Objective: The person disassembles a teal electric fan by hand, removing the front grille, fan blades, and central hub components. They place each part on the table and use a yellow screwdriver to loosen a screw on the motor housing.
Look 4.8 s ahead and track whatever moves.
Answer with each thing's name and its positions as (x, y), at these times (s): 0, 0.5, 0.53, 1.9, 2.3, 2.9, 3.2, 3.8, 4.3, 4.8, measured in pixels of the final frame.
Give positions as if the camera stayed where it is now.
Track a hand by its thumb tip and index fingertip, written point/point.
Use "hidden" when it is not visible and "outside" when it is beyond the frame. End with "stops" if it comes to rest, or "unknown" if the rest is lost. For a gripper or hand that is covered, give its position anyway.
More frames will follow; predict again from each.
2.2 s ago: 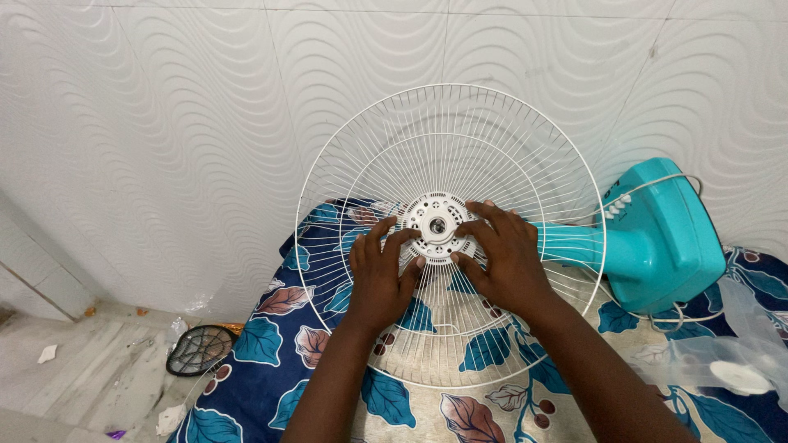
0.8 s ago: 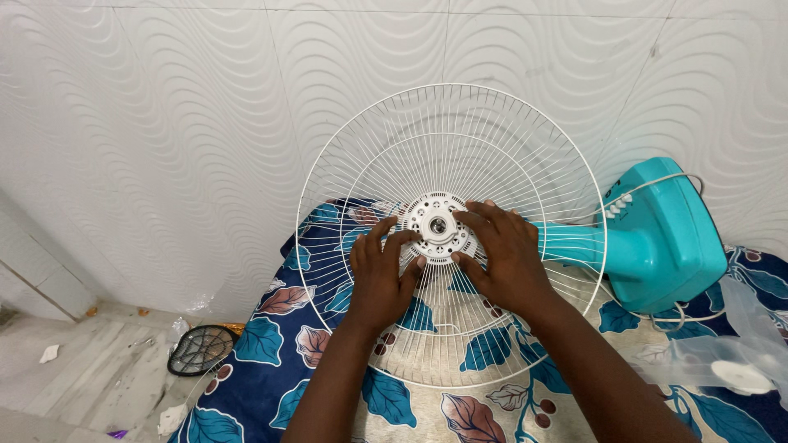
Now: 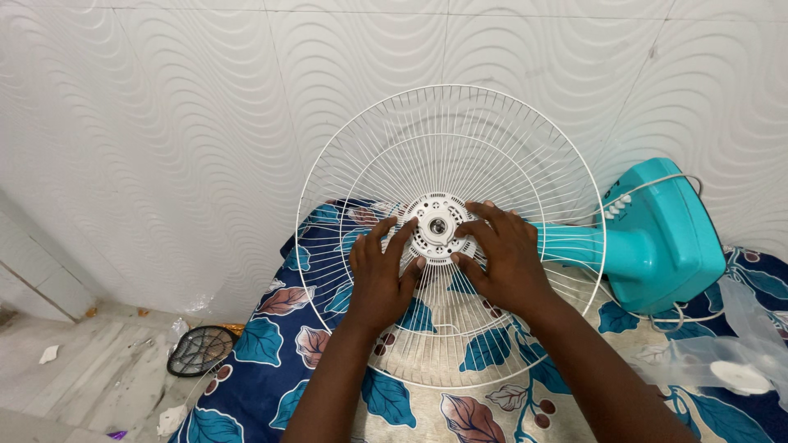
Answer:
white wire fan grille: (441, 231) (440, 231) (441, 231) (441, 232) (441, 233) (441, 235) (442, 236) (439, 239) (437, 245) (434, 253)
white plastic locking nut: (437, 226) (437, 226) (437, 226) (436, 228) (438, 229) (437, 231) (438, 231) (438, 234) (434, 242) (435, 258)
left hand: (422, 260)/(412, 226) (422, 261)/(415, 236) (423, 260)/(414, 237) (424, 260)/(411, 237) (423, 261)/(411, 231) (432, 252)/(418, 242) (429, 248)/(420, 244) (426, 249)/(421, 246) (419, 253)/(417, 250) (416, 260)/(414, 255)
right hand: (455, 259)/(459, 231) (453, 258)/(462, 231) (453, 258)/(461, 230) (453, 260)/(459, 217) (453, 261)/(460, 222) (452, 260)/(461, 227) (451, 262)/(460, 223) (449, 267)/(457, 227) (444, 271)/(457, 229) (447, 279)/(452, 237)

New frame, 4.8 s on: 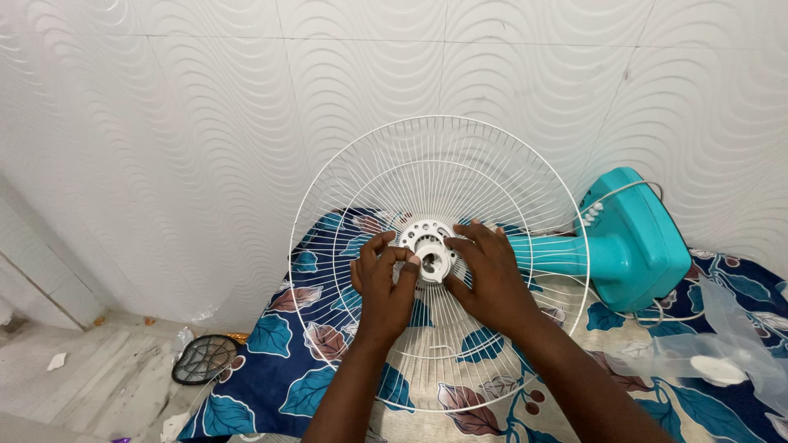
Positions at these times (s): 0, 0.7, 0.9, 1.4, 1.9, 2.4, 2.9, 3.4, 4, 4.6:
white wire fan grille: (431, 256) (424, 288) (424, 298) (423, 306) (430, 310) (441, 323) (546, 430) stops
white plastic locking nut: (432, 261) (425, 274) (424, 280) (423, 283) (431, 285) (458, 284) (514, 290) (591, 293) (650, 324) (678, 339)
left hand: (415, 263)/(413, 259) (409, 279)/(405, 275) (408, 284)/(403, 281) (411, 288)/(405, 287) (418, 288)/(412, 287) (442, 282)/(439, 280) (503, 283)/(497, 284) (587, 285)/(576, 274) (646, 319)/(637, 308) (688, 341)/(679, 314)
right hand: (444, 281)/(448, 242) (439, 302)/(441, 260) (438, 308)/(440, 266) (434, 316)/(439, 272) (435, 317)/(444, 267) (459, 318)/(474, 270) (513, 323)/(537, 278) (581, 323)/(609, 278) (646, 348)/(666, 315) (668, 360)/(684, 336)

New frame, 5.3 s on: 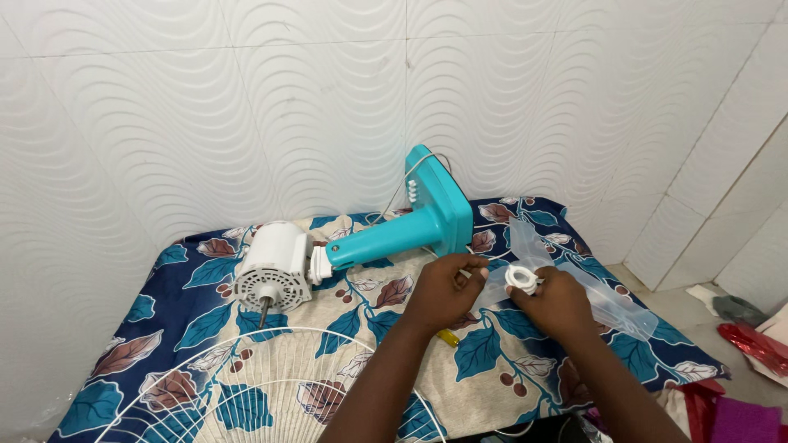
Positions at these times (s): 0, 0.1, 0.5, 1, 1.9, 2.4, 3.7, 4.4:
white wire fan grille: (271, 396) (271, 396) (271, 396) (271, 396) outside outside (235, 322) (346, 286)
white plastic locking nut: (521, 279) (522, 281) (478, 273) stops
left hand: (486, 274)/(484, 263) (486, 275)/(484, 264) (446, 244)/(451, 244) (430, 242)/(435, 250) (374, 282)/(356, 283) (262, 249)/(256, 250) (115, 296)/(141, 264) (227, 246)/(232, 227)
right hand: (509, 291)/(539, 274) (509, 287)/(541, 265) (420, 339)/(417, 328) (402, 344)/(392, 352) (381, 314)/(371, 304) (377, 292)/(370, 285) (418, 228)/(416, 232) (497, 214)/(485, 212)

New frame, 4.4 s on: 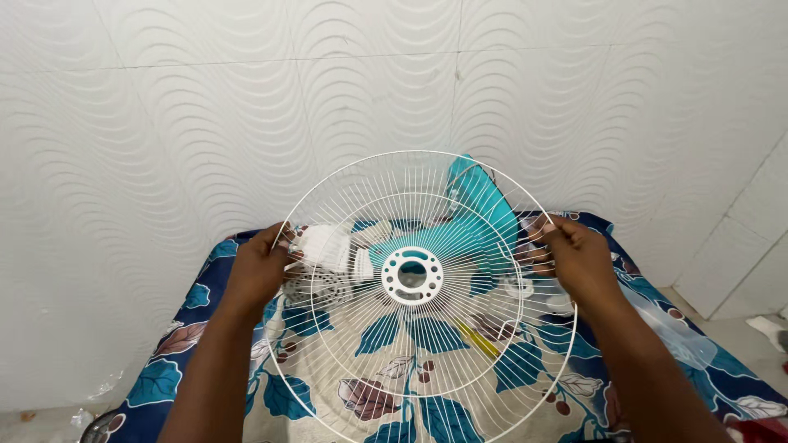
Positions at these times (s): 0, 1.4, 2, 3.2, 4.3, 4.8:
white wire fan grille: (414, 279) (554, 263) (561, 261) (569, 239) (559, 271) (561, 265)
teal fan body with white motor: (427, 245) (427, 245) (427, 240) (381, 218) (367, 241) (372, 243)
left hand: (286, 243)/(291, 226) (443, 209)/(436, 182) (453, 222)/(456, 210) (392, 236)/(419, 184) (379, 262)/(402, 209) (384, 258)/(402, 213)
right hand: (545, 225)/(532, 223) (715, 245)/(717, 219) (725, 254)/(725, 229) (712, 260)/(713, 242) (705, 273)/(705, 258) (655, 269)/(696, 257)

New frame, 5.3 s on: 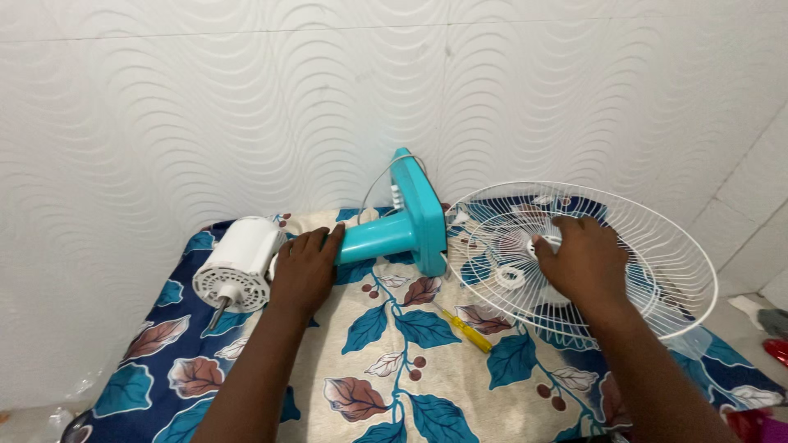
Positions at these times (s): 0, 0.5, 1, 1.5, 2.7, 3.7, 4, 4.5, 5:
yellow screwdriver: (464, 329) hidden hidden hidden (360, 315) (361, 322) (367, 319) (354, 320) (350, 323)
left hand: (328, 263)/(339, 223) (284, 287)/(284, 249) (252, 286)/(230, 254) (201, 291)/(209, 278) (212, 292)/(209, 301) (209, 299)/(208, 309) (208, 299)/(209, 309) (204, 298)/(205, 313) (185, 303)/(197, 311)
right hand: (535, 244)/(557, 225) (424, 284)/(425, 282) (434, 315)/(437, 310) (414, 316)/(406, 310) (352, 252)/(355, 269) (354, 258)/(347, 276) (356, 291)/(348, 285) (340, 298)/(332, 288) (333, 292)/(328, 291)

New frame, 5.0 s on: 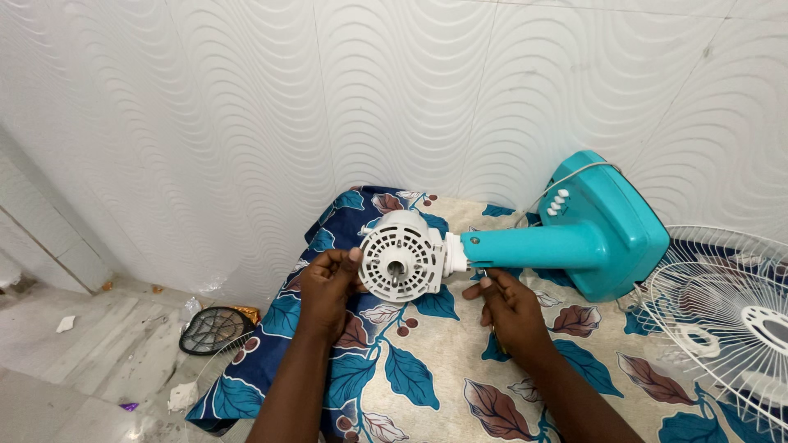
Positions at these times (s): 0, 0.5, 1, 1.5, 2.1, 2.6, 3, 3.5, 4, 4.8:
yellow screwdriver: (497, 317) (498, 320) (494, 315) (495, 318) (494, 297) (494, 319) (483, 320) (466, 322) (453, 307) (421, 264)
left hand: (354, 252)/(357, 261) (364, 254)/(359, 254) (407, 310)/(362, 235) (407, 297)/(360, 231) (405, 295)/(359, 230) (409, 301)/(361, 231) (412, 302)/(360, 232) (410, 298)/(360, 231) stops
right hand: (485, 280)/(473, 277) (483, 278)/(473, 266) (481, 277)/(469, 274) (476, 282)/(472, 270) (488, 293)/(483, 269) (483, 285)/(486, 274) (470, 288)/(483, 267) (454, 303)/(460, 294) (457, 313)/(457, 288) (407, 273)/(411, 255)

